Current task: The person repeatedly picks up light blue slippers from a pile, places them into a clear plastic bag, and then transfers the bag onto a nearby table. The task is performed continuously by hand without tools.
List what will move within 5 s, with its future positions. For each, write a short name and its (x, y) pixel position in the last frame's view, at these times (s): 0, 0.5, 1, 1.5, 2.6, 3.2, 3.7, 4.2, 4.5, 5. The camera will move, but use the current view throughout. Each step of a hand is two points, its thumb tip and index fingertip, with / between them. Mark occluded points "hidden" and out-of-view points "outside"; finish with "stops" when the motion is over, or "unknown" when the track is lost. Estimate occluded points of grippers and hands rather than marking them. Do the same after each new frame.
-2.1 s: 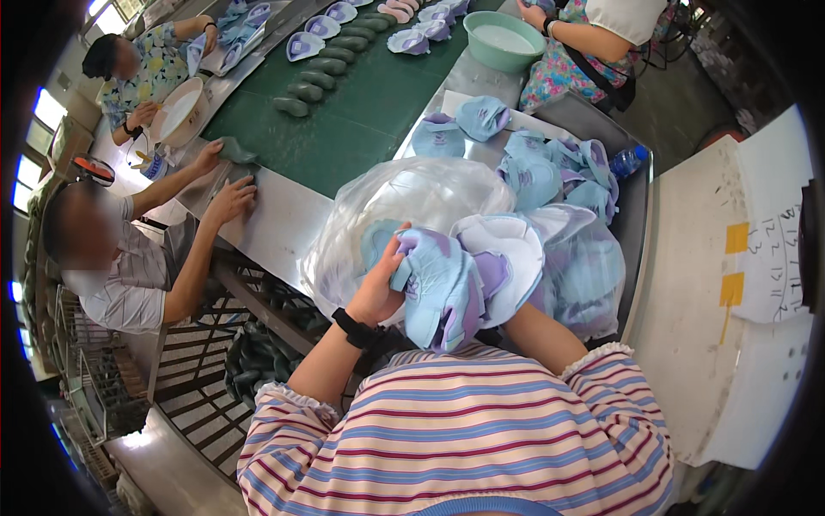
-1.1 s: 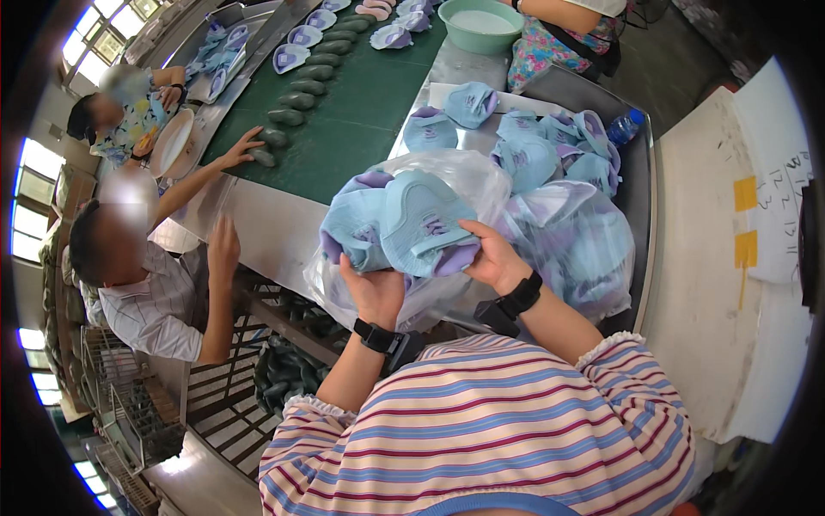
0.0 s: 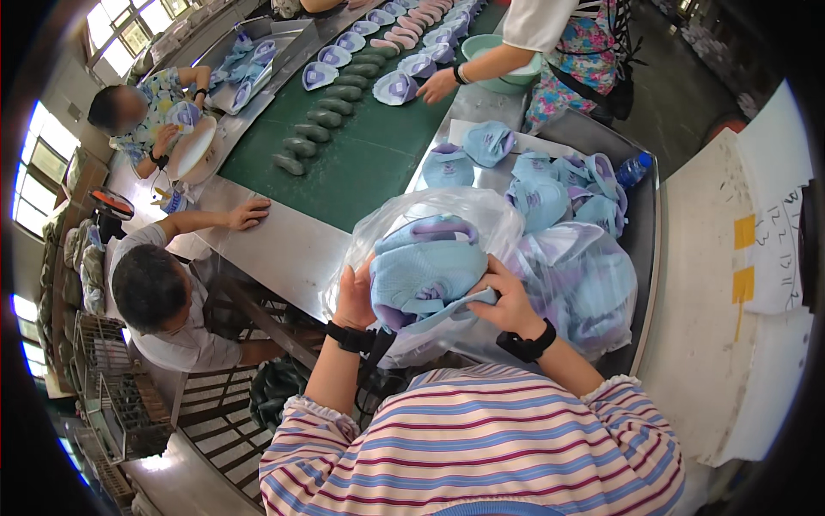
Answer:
bunch of light blue shoe uppers: (428, 271) (427, 281) (436, 249) (423, 249) (503, 161) (483, 152) (483, 152) (483, 152) (483, 152) hidden
light blue shoe upper: hidden hidden hidden hidden (350, 265) (348, 262) (355, 267) (369, 268) (373, 274) (378, 253)
light blue shoe upper: hidden hidden hidden hidden (408, 273) (406, 274) (507, 165) (500, 161) (500, 161) hidden
light blue shoe upper: hidden hidden hidden hidden (454, 281) (454, 281) (454, 281) (454, 274) (461, 223) (469, 230)
left hand: (345, 266)/(394, 251) (410, 288)/(411, 248) (382, 259)/(399, 240) (364, 259)/(394, 238) (336, 294)/(338, 270) (347, 295)/(347, 265) (349, 298)/(349, 270) (365, 300)/(366, 272) (367, 307)/(372, 281) (368, 291)/(370, 265)
right hand: (472, 306)/(471, 295) (478, 313)/(471, 309) (496, 283)/(491, 266) (482, 272)/(470, 255) (528, 136)/(517, 139) (418, 275)/(421, 253) (522, 171)/(536, 161) (452, 306)/(440, 282) (473, 233)/(470, 221) (495, 218)/(490, 202)

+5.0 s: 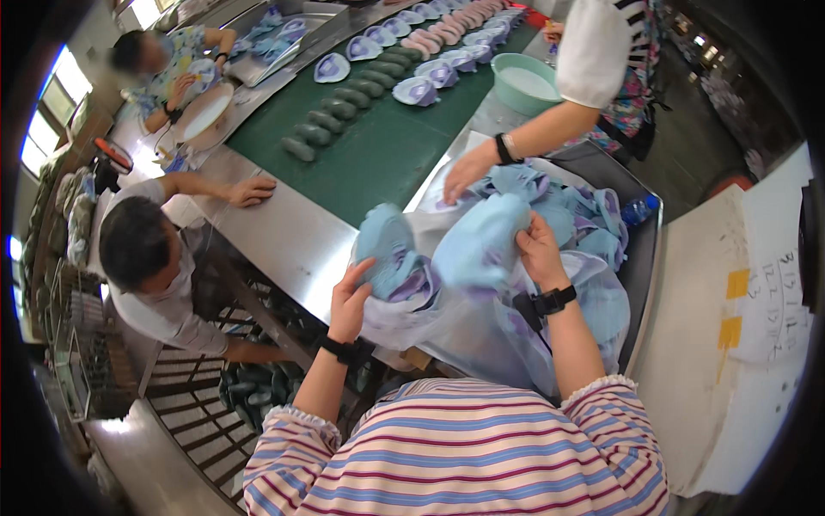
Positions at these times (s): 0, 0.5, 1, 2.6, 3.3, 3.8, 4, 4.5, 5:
clear plastic bag: (438, 310) (438, 310) (431, 274) (453, 260) (453, 248) (456, 256) (457, 252) (462, 257) (443, 264)
light blue shoe upper: (389, 252) (389, 281) (356, 185) (282, 65) stops
light blue shoe upper: (481, 243) (419, 276) (357, 161) outside stops
bunch of blue and purple shoe uppers: (401, 320) (401, 320) (401, 320) (435, 276) (446, 268) (440, 272) (446, 268) (440, 277) (422, 293)
left hand: (370, 289)/(376, 263) (403, 258)/(412, 248) (354, 189)/(350, 181) (405, 327)/(392, 297) (369, 316)/(374, 306) (445, 319)/(437, 295) (460, 319)/(459, 297) (411, 330)/(426, 313) (383, 345)/(376, 333)
right hand: (509, 235)/(506, 219) (445, 259)/(446, 247) (451, 291)/(448, 279) (438, 313)/(437, 277) (443, 290)/(459, 271) (456, 292)/(463, 273) (457, 312)/(458, 308) (452, 322)/(455, 305) (427, 329)/(421, 299)

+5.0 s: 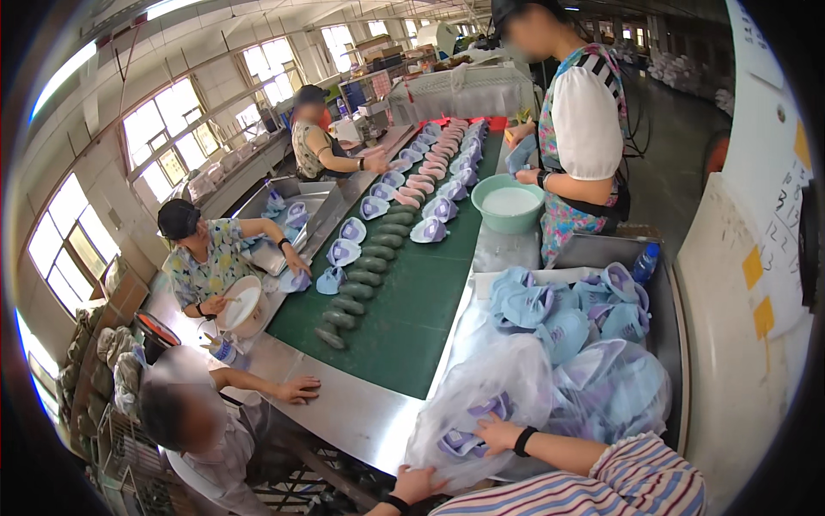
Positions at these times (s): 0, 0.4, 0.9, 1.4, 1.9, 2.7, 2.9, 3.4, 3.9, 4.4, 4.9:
clear plastic bag: (480, 402) (480, 389) (469, 414) (483, 388) (483, 388) (483, 388) (483, 388) (483, 388) (482, 432) (531, 418) hidden
bunch of blue and purple shoe uppers: (473, 428) (477, 407) (505, 392) (500, 384) (478, 397) (447, 388) (455, 382) (473, 307) (469, 317) stops
left hand: (448, 479)/(440, 471) (453, 437)/(442, 422) (451, 452)/(444, 434) (448, 413)/(470, 390) (430, 413)/(426, 390) (431, 406)/(418, 393) (447, 404)/(419, 388) (425, 351)/(403, 336) (450, 455)/(446, 427) (491, 475)/(493, 405) outside
right hand: (486, 457)/(474, 433) (473, 444)/(458, 429) (535, 397)/(510, 370) (532, 411)/(512, 381) (533, 403)/(512, 375) (506, 415)/(491, 402) (497, 409)/(480, 392) (522, 289)/(507, 296) (508, 400)/(488, 379) (502, 502)/(508, 449) outside

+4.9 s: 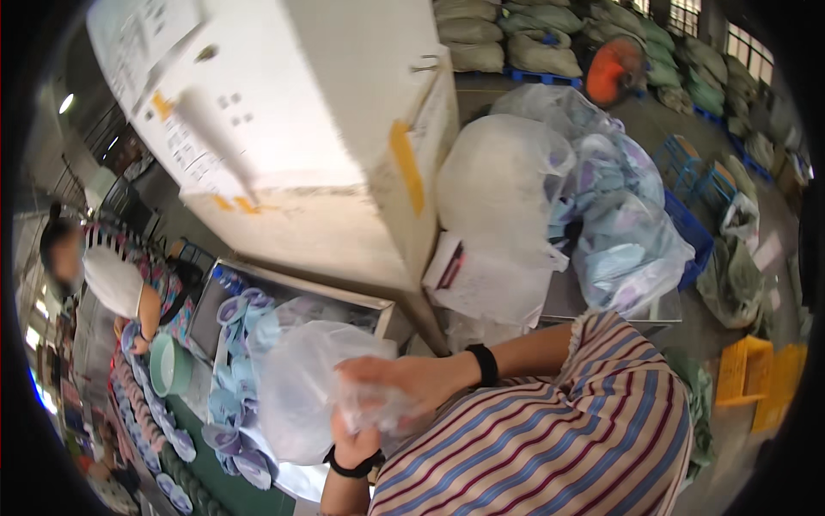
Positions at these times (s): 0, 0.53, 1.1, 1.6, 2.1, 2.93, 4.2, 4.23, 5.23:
clear plastic bag: (322, 387) (685, 150) (506, 168) (500, 199) hidden hidden hidden hidden hidden
knotted clear bag of blue shoe uppers: (303, 320) (303, 320) (303, 320) (303, 320) (303, 320) (237, 386) (285, 450) (288, 449) (281, 455)
left hand: (375, 417)/(369, 402) (518, 249)/(529, 228) (522, 284)/(527, 271) (331, 403)/(318, 396) unknown
right hand: (400, 431)/(343, 372) (661, 208)/(671, 193) (467, 187)/(454, 180) (525, 202)/(502, 184) (377, 336)/(357, 328) (176, 382)/(180, 374) (229, 431)/(216, 438) (230, 427)/(219, 433) (260, 446)/(266, 441)

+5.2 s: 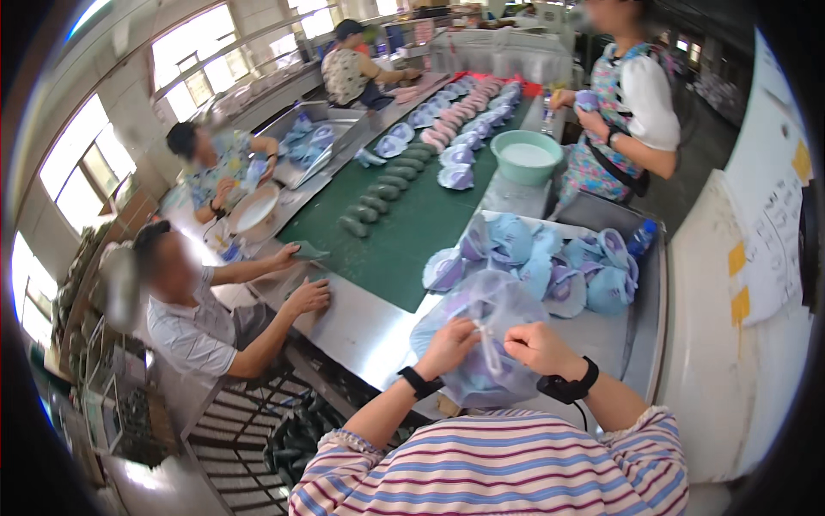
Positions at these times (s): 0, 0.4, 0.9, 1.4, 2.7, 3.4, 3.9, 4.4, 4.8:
knotted clear bag of blue shoe uppers: (483, 338) (492, 335) (499, 334) (510, 314) (487, 311) (475, 323) (471, 312) (477, 315) (488, 345)
left hand: (483, 338)/(482, 335) (482, 358)/(480, 355) (469, 348)/(466, 344) (433, 293)/(436, 303) (452, 370)/(452, 370) (411, 358)/(409, 330) (403, 305)/(422, 296) (444, 301)/(448, 311) (429, 329)/(427, 334)
right hand: (507, 346)/(512, 348) (491, 350)/(497, 363) (519, 364)/(516, 365) (585, 270)/(586, 268) (509, 350)/(511, 344) (543, 336)/(543, 331) (512, 292)/(513, 282) (522, 259)/(524, 264) (523, 312)/(522, 308)

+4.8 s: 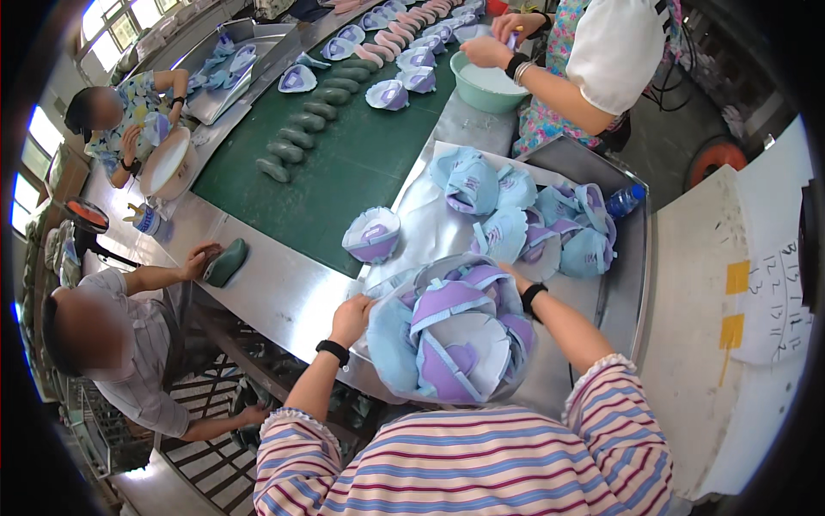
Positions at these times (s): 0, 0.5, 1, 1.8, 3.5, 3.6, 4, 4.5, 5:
knotted clear bag of blue shoe uppers: (449, 329) (452, 344) (455, 344) (442, 345) (490, 500) stops
stack of light blue shoe uppers: (462, 342) (462, 342) (462, 342) (462, 342) (431, 321) (434, 319) (455, 280) (564, 236) (566, 257)
left hand: (373, 303)/(372, 306) (369, 354)/(361, 328) (360, 349)/(354, 335) (385, 376)/(380, 362) (369, 326)/(406, 305) (371, 324)/(411, 305) (424, 343)/(438, 287) (432, 355)/(428, 302) (409, 353)/(412, 315)
right hand: (483, 272)/(481, 266) (505, 331)/(499, 312) (509, 319)/(497, 321) (501, 343)/(487, 336) (491, 338)/(479, 347) (489, 340)/(476, 348) (577, 305)/(531, 266) (585, 250)/(580, 239) (473, 359)/(460, 316)

